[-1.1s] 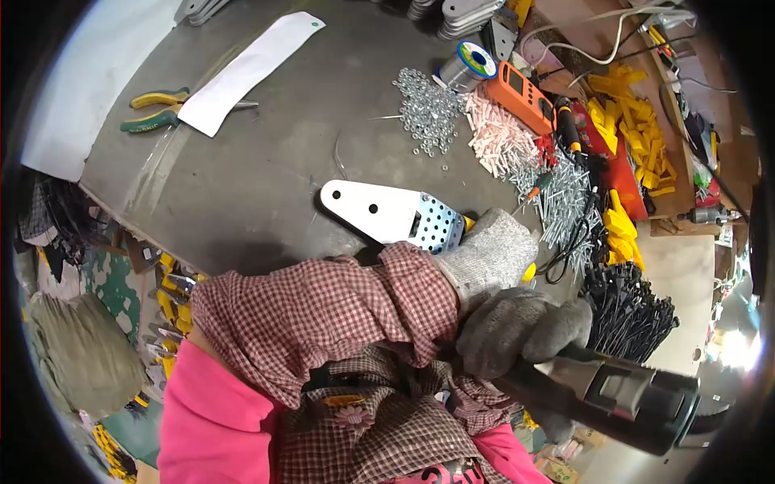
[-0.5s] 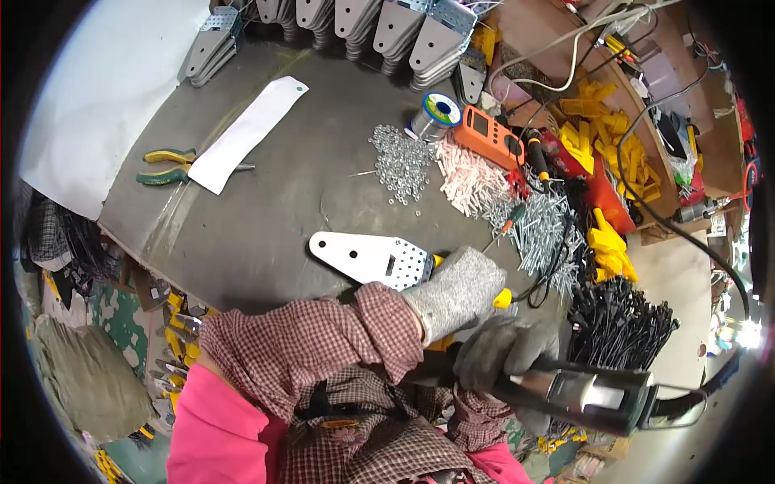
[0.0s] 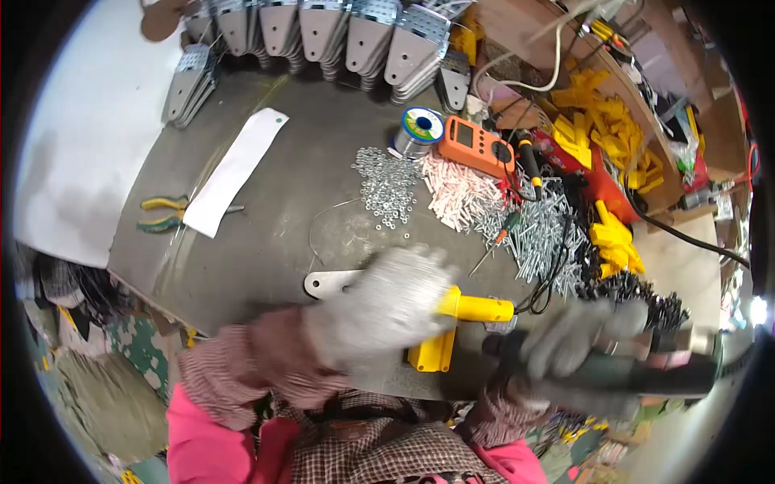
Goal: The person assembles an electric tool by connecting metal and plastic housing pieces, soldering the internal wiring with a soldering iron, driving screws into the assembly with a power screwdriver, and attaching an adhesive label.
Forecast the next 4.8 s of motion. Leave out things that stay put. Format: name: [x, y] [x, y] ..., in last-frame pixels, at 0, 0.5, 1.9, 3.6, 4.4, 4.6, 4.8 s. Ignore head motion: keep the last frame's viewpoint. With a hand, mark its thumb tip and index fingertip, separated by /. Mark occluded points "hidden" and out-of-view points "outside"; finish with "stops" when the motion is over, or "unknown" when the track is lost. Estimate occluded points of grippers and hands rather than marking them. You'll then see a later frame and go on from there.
yellow electric tool with metal plate: [443, 317] [438, 289] [425, 313] [433, 309] stops
dark green power screwdriver: [612, 369] [553, 284] [549, 289] [539, 309] [538, 307] [542, 309] [547, 308]
left hand: [454, 325]/[450, 282] [433, 319]/[436, 277] [183, 365]/[155, 343] [408, 314]/[403, 289] [405, 317]/[415, 291] [408, 313]/[416, 289] [406, 309]/[416, 286]
right hand: [621, 397]/[590, 349] [557, 329]/[520, 268] [574, 335]/[514, 237] [585, 308]/[571, 281] [572, 303]/[557, 280] [580, 317]/[597, 289] [547, 307]/[570, 284]

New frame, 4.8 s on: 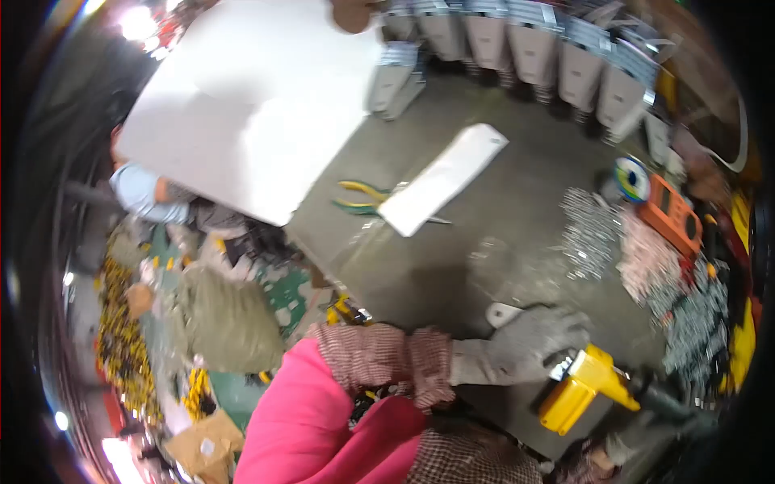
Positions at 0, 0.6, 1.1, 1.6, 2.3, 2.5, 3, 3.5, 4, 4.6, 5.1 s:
yellow electric tool with metal plate: [587, 365] [569, 365] [566, 366] [569, 367] [570, 367] [567, 369] [574, 368] [563, 389] [548, 379] [558, 343] [558, 343]
dark green power screwdriver: [666, 405] [654, 429] [650, 427] [649, 425] [648, 425] [647, 425] [656, 427] [693, 417] hidden hidden hidden
white label backing strip: [443, 178] [443, 178] [443, 178] [443, 178] [443, 178] [443, 178] [443, 178] [443, 178] [443, 178] [468, 170] [519, 195]
left hand: [565, 362]/[582, 344] [563, 279]/[562, 266] [540, 384]/[546, 373] [539, 384]/[545, 371] [541, 391]/[548, 376] [539, 386]/[551, 376] [542, 385]/[551, 379] [512, 404]/[553, 365] [492, 381]/[510, 350] [484, 163]/[474, 114] [568, 180]/[562, 159]
right hand: [666, 404]/[694, 388] [680, 448]/[689, 426] [681, 448]/[681, 431] [682, 446]/[680, 434] [680, 445]/[678, 428] [679, 444]/[678, 427] [673, 455]/[679, 425] [674, 435]/[698, 425] [735, 311]/[744, 310] [701, 229]/[700, 221] [695, 216]/[694, 213]

